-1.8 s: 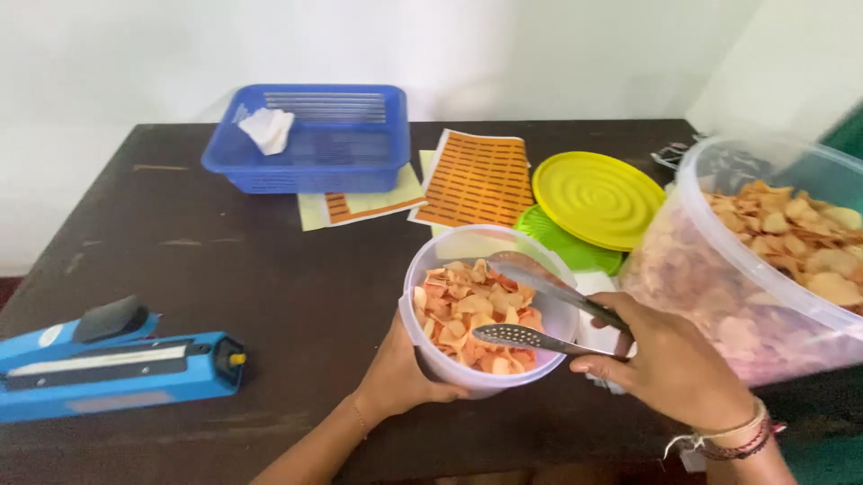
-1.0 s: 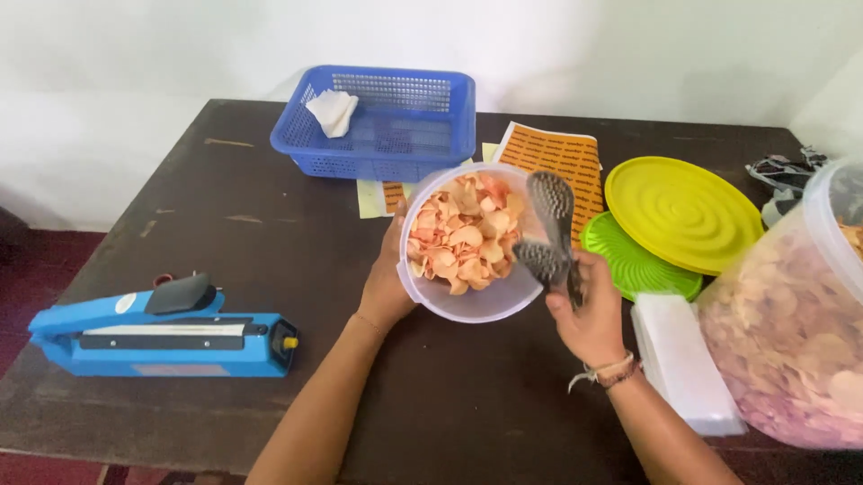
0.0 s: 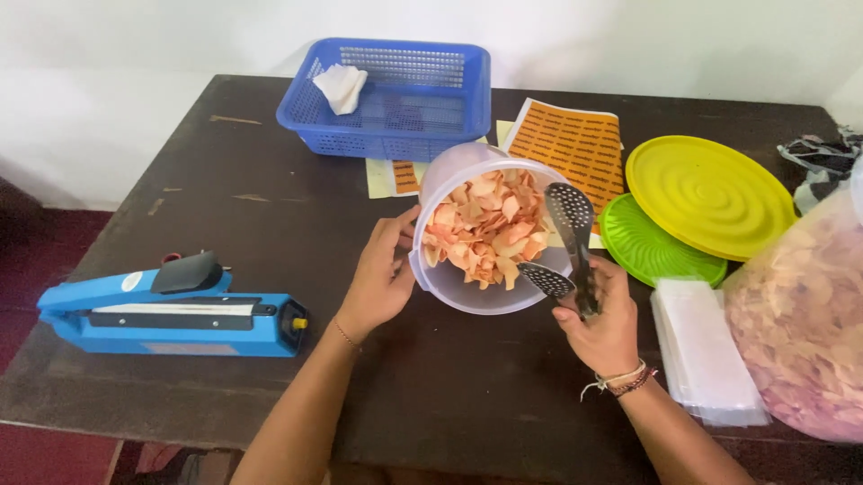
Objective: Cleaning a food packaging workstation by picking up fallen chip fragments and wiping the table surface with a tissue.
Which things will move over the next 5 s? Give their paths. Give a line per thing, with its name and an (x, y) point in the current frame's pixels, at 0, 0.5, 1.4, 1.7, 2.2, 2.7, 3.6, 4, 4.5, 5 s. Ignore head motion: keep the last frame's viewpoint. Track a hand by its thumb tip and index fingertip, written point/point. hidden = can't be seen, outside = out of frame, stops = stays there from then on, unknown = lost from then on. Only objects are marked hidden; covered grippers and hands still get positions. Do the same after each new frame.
small clear plastic tub of chips: (491, 229) (504, 223) (499, 203) (496, 202) (496, 198) (497, 199) (499, 199) (499, 198) (500, 200) (464, 181)
metal tongs: (573, 261) (586, 247) (562, 252) (549, 255) (541, 253) (549, 274) (545, 281) (549, 261) (556, 253) (566, 139)
left hand: (415, 257)/(421, 209) (429, 251)/(423, 247) (419, 238)/(416, 240) (419, 239)/(417, 241) (423, 241)/(420, 241) (427, 243)/(421, 240) (430, 244)/(424, 238) (435, 247)/(425, 237) (427, 233)/(422, 223) (401, 150)/(392, 166)
right hand: (554, 306)/(589, 264) (576, 305)/(602, 262) (553, 294)/(578, 255) (546, 294)/(573, 256) (541, 289)/(572, 254) (558, 310)/(586, 266) (559, 303)/(574, 268) (561, 284)/(578, 248) (566, 281)/(586, 235) (572, 197)/(613, 125)

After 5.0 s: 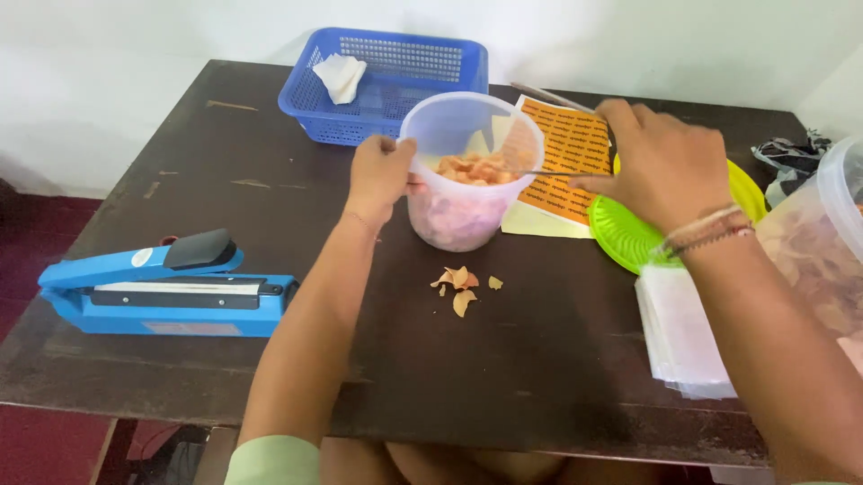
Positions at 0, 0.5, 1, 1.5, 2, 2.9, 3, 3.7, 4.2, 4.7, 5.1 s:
metal tongs: (564, 135) (560, 141) (541, 139) (499, 141) (527, 137) stops
left hand: (408, 140)/(399, 155) (379, 195)/(398, 209) (411, 236)/(414, 247) (410, 245)/(399, 210) (410, 240)/(403, 215) (408, 238)/(400, 210) (408, 238)/(399, 210) (401, 234)/(396, 204) (437, 297)/(436, 264) (431, 273)/(430, 248) (428, 273)/(428, 248)
right hand: (569, 189)/(608, 122) (564, 184)/(602, 125) (547, 182)/(562, 128) (502, 146)/(511, 111) (470, 288)/(464, 267) (459, 292)/(459, 262) (462, 289)/(458, 256) (452, 122)/(457, 45) (499, 295)/(479, 250) (503, 289)/(482, 256) (502, 288)/(481, 260)

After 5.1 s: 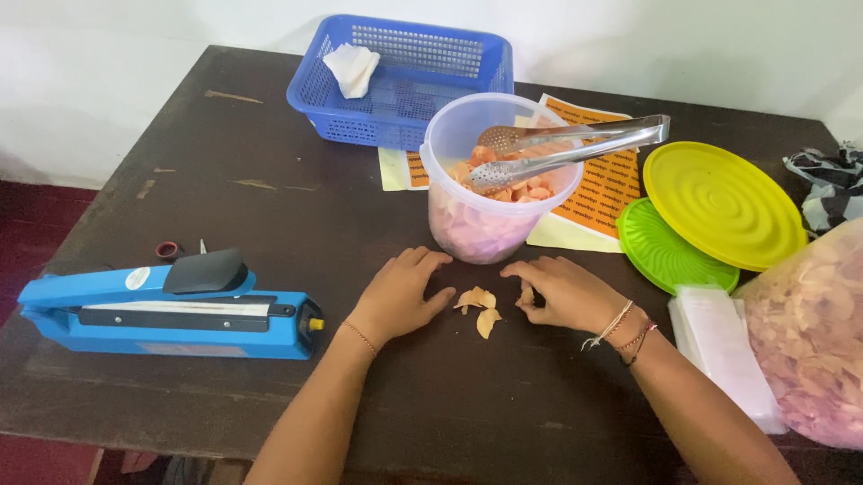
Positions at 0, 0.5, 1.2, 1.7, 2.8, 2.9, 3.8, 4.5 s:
cluster of pale chip fragments: (480, 306) (480, 306) (480, 306) (481, 313) (487, 303) (485, 303) (486, 284) hidden
left hand: (449, 291)/(448, 263) (451, 294)/(449, 265) (445, 289)/(446, 261) (436, 280)/(435, 255) (436, 277)/(435, 252) (435, 277)/(434, 252) (435, 278)/(434, 253) (443, 294)/(442, 275)
right hand: (525, 307)/(503, 276) (562, 254)/(532, 217) (504, 339)/(463, 291) (497, 342)/(466, 306) (494, 314)/(483, 307) (496, 314)/(484, 306) (508, 300)/(496, 294) (513, 327)/(496, 293)

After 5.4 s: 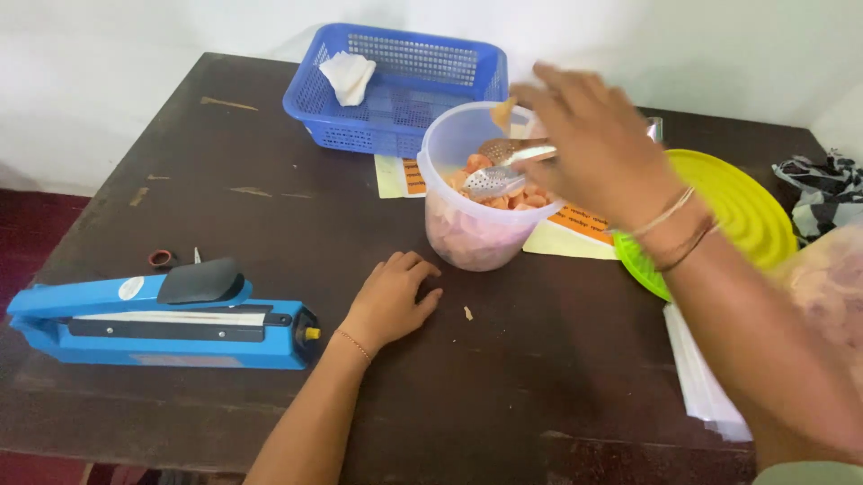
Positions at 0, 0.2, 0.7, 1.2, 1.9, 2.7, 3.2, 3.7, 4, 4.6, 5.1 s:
left hand: (436, 294)/(433, 277) (436, 291)/(435, 274) (437, 290)/(435, 273) (436, 290)/(434, 273) (427, 277)/(421, 260) (560, 346)/(518, 293) (571, 291)/(596, 284) (609, 228)/(668, 210) (569, 279)/(614, 251) (683, 360)/(704, 324) (502, 299)/(583, 279)
right hand: (525, 169)/(514, 92) (469, 306)/(456, 289) (480, 311)/(481, 303) (475, 317)/(476, 307) (560, 188)/(569, 126) (766, 318)/(734, 298) (705, 307)/(678, 332) (681, 280)/(696, 246) (706, 283)/(716, 251) (828, 347)/(800, 289) (637, 315)/(683, 265)

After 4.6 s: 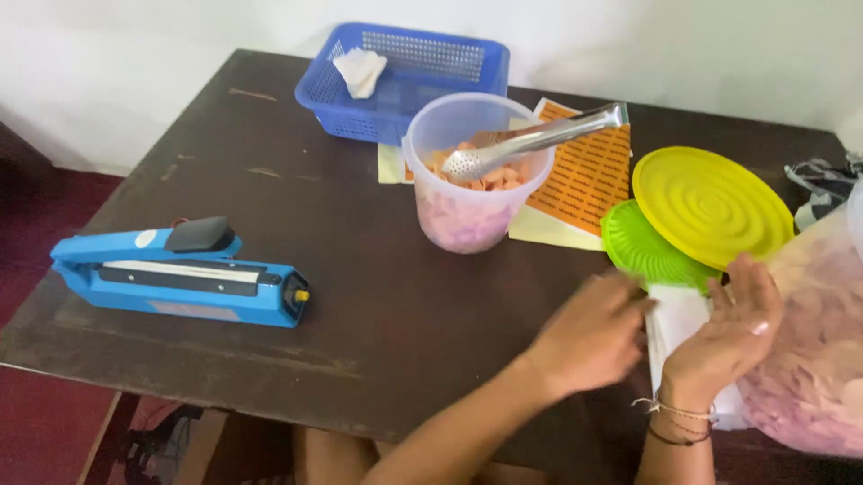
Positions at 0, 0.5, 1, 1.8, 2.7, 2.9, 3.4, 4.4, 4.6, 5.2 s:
white tissue: (360, 71) (360, 71) (360, 71) (357, 66) (475, 195) (522, 320) (556, 281) (551, 288) (548, 293) (537, 313)
left hand: (644, 341)/(664, 308) (459, 263)/(539, 252) (376, 93)/(385, 80) (367, 88)/(358, 84) (447, 167)/(441, 160) (525, 264)/(528, 252) (545, 318)/(530, 294) (536, 314)/(526, 308) (536, 315)/(524, 309) (507, 277)/(502, 281)
right hand: (764, 326)/(755, 276) (598, 294)/(646, 249) (586, 300)/(601, 253) (563, 341)/(554, 326) (561, 310)/(551, 292) (574, 304)/(536, 280) (547, 288)/(558, 284) (540, 307)/(548, 288) (544, 308)/(543, 295) (580, 306)/(575, 300)

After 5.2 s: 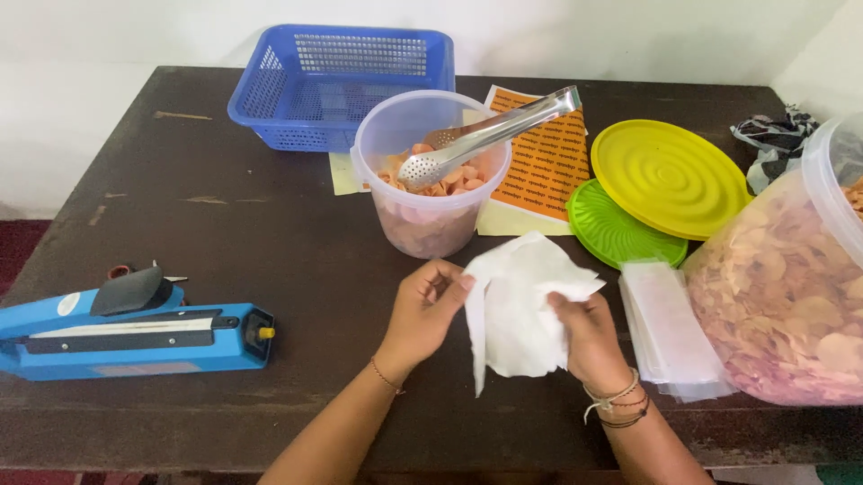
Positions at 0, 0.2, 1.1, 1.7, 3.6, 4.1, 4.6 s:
white tissue: (510, 307) (486, 306) (482, 316) (475, 296) (466, 293) (460, 286) (473, 312)
white tissue: hidden (558, 302) (498, 352) (557, 294) hidden hidden (854, 428)
left hand: (473, 278)/(469, 283) (447, 263)/(453, 275) (481, 288)/(493, 292) (464, 269)/(478, 271) (456, 309)/(460, 317) (449, 298)/(452, 272) (459, 298)/(457, 279)
right hand: (551, 293)/(546, 286) (588, 276)/(574, 271) (508, 309)/(505, 300) (592, 268)/(583, 266) unknown

